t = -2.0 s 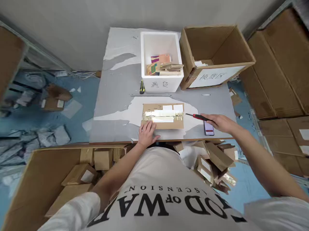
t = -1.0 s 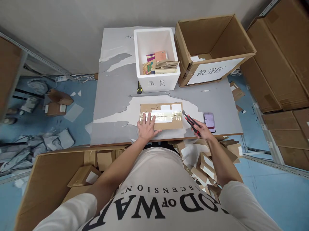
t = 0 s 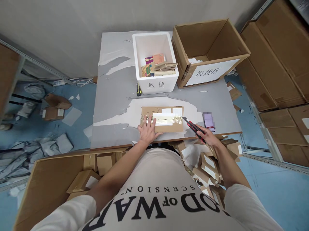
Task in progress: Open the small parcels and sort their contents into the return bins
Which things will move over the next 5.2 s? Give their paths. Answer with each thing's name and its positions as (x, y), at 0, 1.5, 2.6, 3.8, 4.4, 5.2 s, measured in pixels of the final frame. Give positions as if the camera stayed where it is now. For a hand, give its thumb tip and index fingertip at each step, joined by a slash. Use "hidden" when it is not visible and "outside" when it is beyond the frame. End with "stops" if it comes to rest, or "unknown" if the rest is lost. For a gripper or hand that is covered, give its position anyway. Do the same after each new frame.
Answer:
small cardboard parcel box: (162, 119) (162, 117) (162, 118) (161, 117) (161, 112) (156, 113)
red and black utility knife: (194, 128) (188, 131) (176, 95) (181, 139) (188, 119) (177, 97)
left hand: (162, 132)/(156, 119) (143, 104)/(143, 102) (148, 137)/(148, 133) (140, 88)/(152, 96) (139, 100)/(140, 100) (138, 126)/(136, 124)
right hand: (197, 132)/(194, 124) (191, 132)/(188, 130) (177, 95)/(177, 96) (184, 140)/(180, 138) (189, 119)/(185, 119) (179, 97)/(178, 99)

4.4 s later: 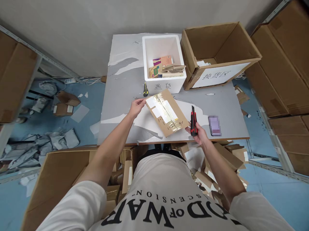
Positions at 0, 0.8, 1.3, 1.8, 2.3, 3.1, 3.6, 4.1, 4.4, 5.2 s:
red and black utility knife: (194, 121) (182, 100) (192, 120) (190, 119) (191, 120) (191, 131) (196, 133) (197, 125) (191, 121) (188, 122)
left hand: (146, 100)/(146, 100) (143, 126)/(141, 124) (168, 128)/(168, 119) (166, 127)/(167, 119) (166, 126)/(168, 120) (166, 126)/(167, 119) (167, 127)/(168, 119) (167, 128)/(167, 119) (160, 131)/(161, 122) (162, 134)/(161, 123)
right hand: (195, 121)/(190, 121) (185, 99)/(184, 101) (193, 124)/(193, 117) (192, 124)/(193, 117) (194, 124)/(193, 117) (194, 136)/(192, 128) (202, 137)/(200, 129) (200, 130)/(199, 123) (191, 128)/(194, 120) (188, 114)/(193, 107)

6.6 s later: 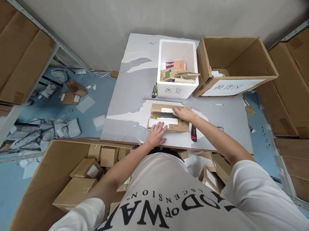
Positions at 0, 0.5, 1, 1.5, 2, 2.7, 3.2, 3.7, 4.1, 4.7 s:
left hand: (166, 140)/(167, 127) (175, 143)/(180, 130) (175, 144)/(180, 131) (154, 133)/(153, 110) (147, 127)/(153, 104) (150, 125)/(155, 104) (147, 122)/(155, 105) (180, 115)/(190, 115) (175, 117)/(189, 113) (164, 117)/(173, 102)
right hand: (175, 113)/(174, 109) (190, 117)/(188, 110) (186, 101)/(189, 100) (169, 114)/(165, 109) (156, 125)/(158, 113) (149, 117)/(151, 117) (166, 124)/(169, 114) (175, 121)/(178, 119) (173, 127)/(180, 127) (177, 139)/(179, 141)

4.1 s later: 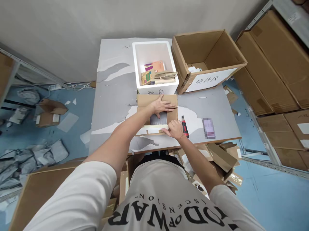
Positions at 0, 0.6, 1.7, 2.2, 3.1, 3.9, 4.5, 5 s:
small cardboard parcel box: (157, 118) (154, 123) (153, 133) (150, 133) (150, 125) (149, 120) (150, 121) (153, 128)
white foam wrapping sheet: (159, 119) (159, 119) (159, 119) (158, 120) (158, 121) (160, 121) (161, 126) (161, 123)
left hand: (163, 118)/(175, 112) (151, 121)/(157, 104) (147, 141)/(138, 115) (156, 130)/(149, 123) (153, 138)/(147, 135) (154, 140)/(146, 137) (150, 138)/(148, 135) (150, 136)/(148, 137)
right hand: (162, 129)/(169, 128) (168, 140)/(170, 142) (168, 138)/(178, 119) unknown

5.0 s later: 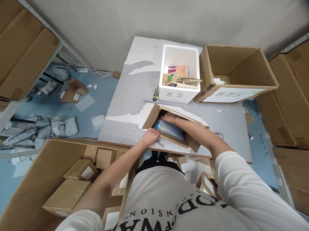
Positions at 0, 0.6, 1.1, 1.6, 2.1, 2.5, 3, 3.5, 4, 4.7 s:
small cardboard parcel box: (173, 128) (173, 122) (178, 110) stops
blue children's book: (170, 126) (176, 120) (194, 119) (206, 136) (184, 143) (184, 142) (171, 159) (211, 145) (210, 137) (197, 137)
white foam wrapping sheet: (173, 126) (178, 122) (196, 112) (211, 129) (189, 141) (187, 144) (182, 152) (147, 118) (136, 120) (131, 145)
left hand: (159, 135)/(158, 135) (162, 130)/(159, 130) (158, 119)/(159, 107) (183, 121)/(180, 110) (173, 132)/(171, 129) (164, 122)/(166, 122) (161, 134)/(163, 134) (122, 113)/(125, 110) (137, 129)/(129, 126) (171, 143)/(169, 137)

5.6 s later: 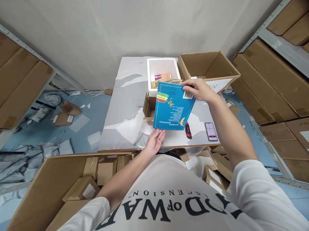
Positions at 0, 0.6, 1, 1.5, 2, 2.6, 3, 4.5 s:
blue children's book: (173, 106) (168, 119) (165, 119) (168, 124) (168, 124) (169, 122) (170, 117) (179, 120)
left hand: (160, 128)/(159, 129) (147, 113)/(165, 112) (149, 117)/(156, 113) (155, 112)/(155, 110) (156, 112)/(156, 110) (156, 111)/(157, 109) (156, 105)/(156, 103) (161, 128)/(157, 126)
right hand: (181, 89)/(178, 89) (179, 134)/(172, 133) (188, 132)/(184, 120) (182, 134)/(181, 128) (183, 133)/(181, 129) (184, 132)/(182, 128) (184, 134)/(185, 121) (199, 101)/(194, 100)

